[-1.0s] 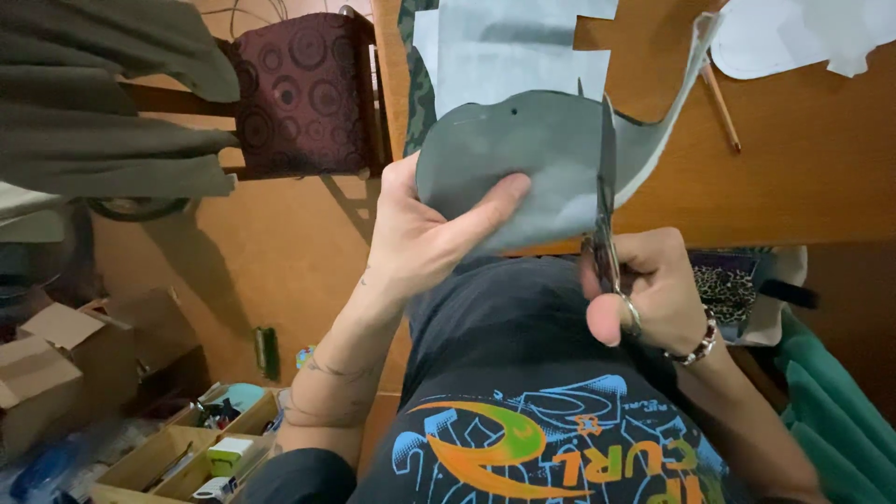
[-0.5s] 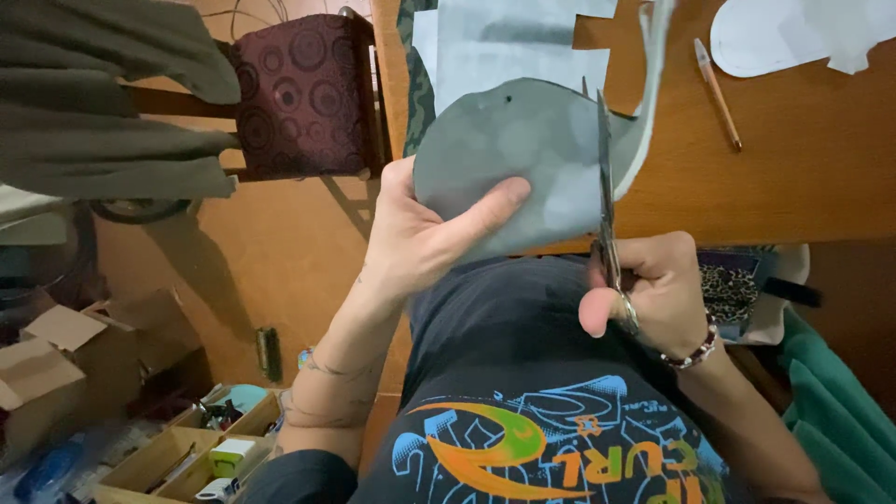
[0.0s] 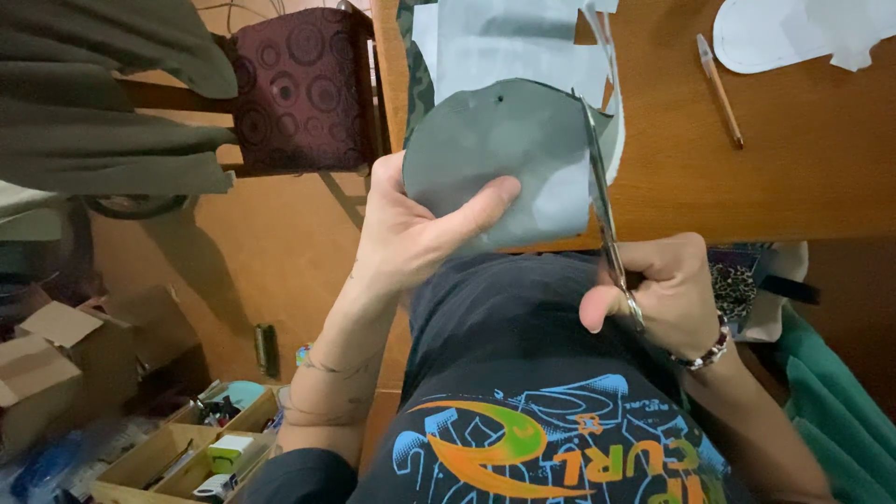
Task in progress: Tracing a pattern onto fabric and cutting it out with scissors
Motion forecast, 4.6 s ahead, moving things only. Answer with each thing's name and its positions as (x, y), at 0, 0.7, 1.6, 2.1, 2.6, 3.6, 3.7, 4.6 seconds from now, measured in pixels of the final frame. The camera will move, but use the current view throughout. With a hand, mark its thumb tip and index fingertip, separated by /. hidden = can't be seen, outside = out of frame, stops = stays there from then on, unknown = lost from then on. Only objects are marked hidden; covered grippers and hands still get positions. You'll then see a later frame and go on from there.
gray fabric piece: (501, 161) (496, 166) (448, 91) (505, 137) (505, 158) (529, 193) (527, 199) (532, 163)
large metal scissors: (605, 217) (592, 223) (640, 222) (740, 114) (745, 119) (653, 237) (626, 234) (617, 207)
left hand: (508, 184)/(499, 187) (518, 147)/(521, 134) (452, 34)/outside (497, 73)/(536, 86) (502, 114)/(529, 67) (516, 177)/(553, 150) (513, 181)/(552, 153) (533, 165)/(580, 160)
right hand: (567, 303)/(614, 301) (587, 330)/(630, 307) (655, 309)/(631, 258) (551, 165)/(625, 148) (562, 196)/(635, 181) (636, 324)/(616, 255) (638, 335)/(631, 270) (596, 305)/(674, 224)

